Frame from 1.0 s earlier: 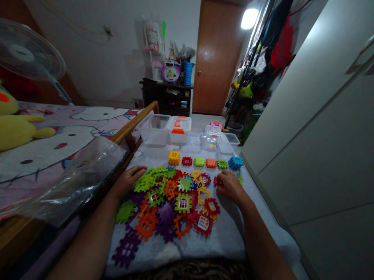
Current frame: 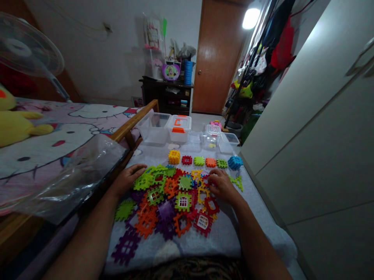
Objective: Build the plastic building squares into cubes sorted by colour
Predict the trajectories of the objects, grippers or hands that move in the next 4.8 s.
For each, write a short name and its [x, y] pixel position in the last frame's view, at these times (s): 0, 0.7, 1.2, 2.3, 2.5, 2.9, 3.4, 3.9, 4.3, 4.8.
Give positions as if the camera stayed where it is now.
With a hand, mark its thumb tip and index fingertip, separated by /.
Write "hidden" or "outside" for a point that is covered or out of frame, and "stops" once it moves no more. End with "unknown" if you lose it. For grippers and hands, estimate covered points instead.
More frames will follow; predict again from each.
red window building square: [209, 181] [218, 181] [218, 180] [218, 180] [207, 164] [187, 157] [185, 159] [185, 159] hidden hidden
right hand: [211, 186]/[207, 185] [222, 176]/[217, 175] [218, 185]/[218, 177] [218, 184]/[218, 176] [205, 171]/[205, 162] [185, 162]/[188, 154] [185, 166]/[187, 159] [183, 165]/[185, 153] [170, 164]/[172, 151] [173, 165]/[174, 155]

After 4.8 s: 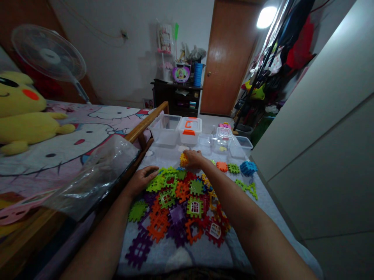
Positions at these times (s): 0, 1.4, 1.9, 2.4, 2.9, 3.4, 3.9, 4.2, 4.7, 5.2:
red building square: hidden [201, 174] [212, 172] [223, 191] [223, 190] [224, 188] [224, 188] [224, 188] [224, 188] [223, 191]
red window building square: hidden hidden hidden hidden hidden hidden [190, 176] [191, 169] [225, 178] [222, 188]
right hand: [184, 167]/[184, 157] [203, 178]/[202, 177] [217, 171]/[216, 172] [224, 189]/[223, 190] [193, 171]/[194, 173] [190, 172]/[192, 171] [188, 174]/[190, 174] [196, 170]/[195, 172] [229, 180]/[228, 182] [228, 197]/[221, 186]

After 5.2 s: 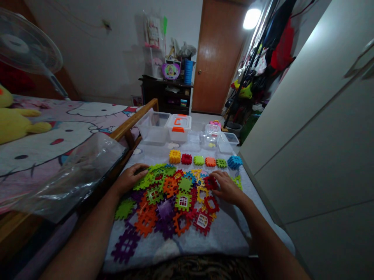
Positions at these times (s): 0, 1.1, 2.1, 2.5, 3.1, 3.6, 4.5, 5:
red window building square: [209, 181] [191, 158] [185, 157] stops
solid green building square: [185, 184] [185, 184] [185, 184] [185, 184] [185, 184] [184, 184] [209, 182] [210, 183]
right hand: [215, 190]/[209, 180] [192, 163]/[193, 157] [186, 164]/[187, 157] [186, 164]/[186, 154] [190, 184]/[189, 177] [185, 191]/[183, 179] [214, 178]/[210, 175] [186, 207]/[188, 195]

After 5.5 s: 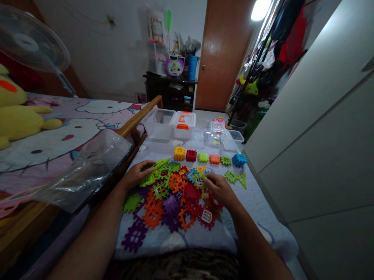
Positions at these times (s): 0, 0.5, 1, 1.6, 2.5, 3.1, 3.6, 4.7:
green square with white window: [199, 183] [201, 184] [208, 171] [203, 156] stops
left hand: [156, 168]/[157, 165] [156, 169]/[157, 165] [156, 168]/[157, 164] [155, 167]/[156, 163] [153, 163]/[155, 163] [161, 161]/[163, 158] [165, 166]/[167, 162] [140, 174]/[147, 168]
right hand: [204, 180]/[203, 183] [205, 193]/[200, 175] [209, 178]/[206, 165] [205, 161]/[204, 152] [209, 174]/[205, 166] [217, 178]/[214, 177] stops

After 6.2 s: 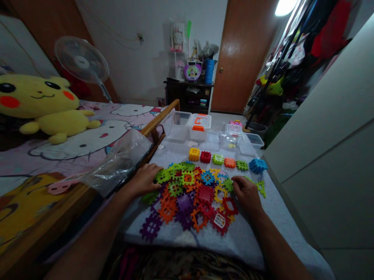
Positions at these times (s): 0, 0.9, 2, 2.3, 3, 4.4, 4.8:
green window building square: [188, 178] [188, 178] [190, 180] [190, 179] [190, 179] [200, 179] [201, 178]
left hand: [159, 184]/[163, 170] [184, 175]/[188, 169] [189, 183]/[194, 172] [187, 187]/[193, 175] [186, 185]/[190, 174] [193, 185]/[197, 171] [194, 183]/[200, 172]
right hand: [234, 182]/[231, 181] [235, 183]/[231, 181] [235, 183]/[231, 181] [235, 182]/[231, 181] [226, 181]/[222, 180] [201, 187]/[198, 173] [200, 186]/[199, 173]

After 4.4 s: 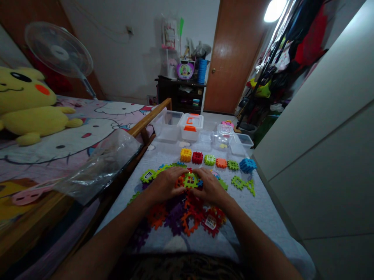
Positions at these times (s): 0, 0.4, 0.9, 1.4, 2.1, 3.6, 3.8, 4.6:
green window building square: [191, 180] [192, 179] [210, 156] stops
left hand: [184, 188]/[189, 173] [185, 185]/[192, 174] [159, 167]/[157, 162] [161, 170]/[159, 166] [159, 171]/[161, 167] [164, 165]/[164, 160] [172, 167]/[171, 162] [165, 165]/[165, 165]
right hand: [192, 189]/[190, 175] [191, 188]/[191, 174] [212, 161]/[211, 152] [211, 163]/[211, 153] [216, 169]/[214, 160] [222, 189]/[219, 176] [222, 189]/[219, 176] [188, 186]/[192, 178]

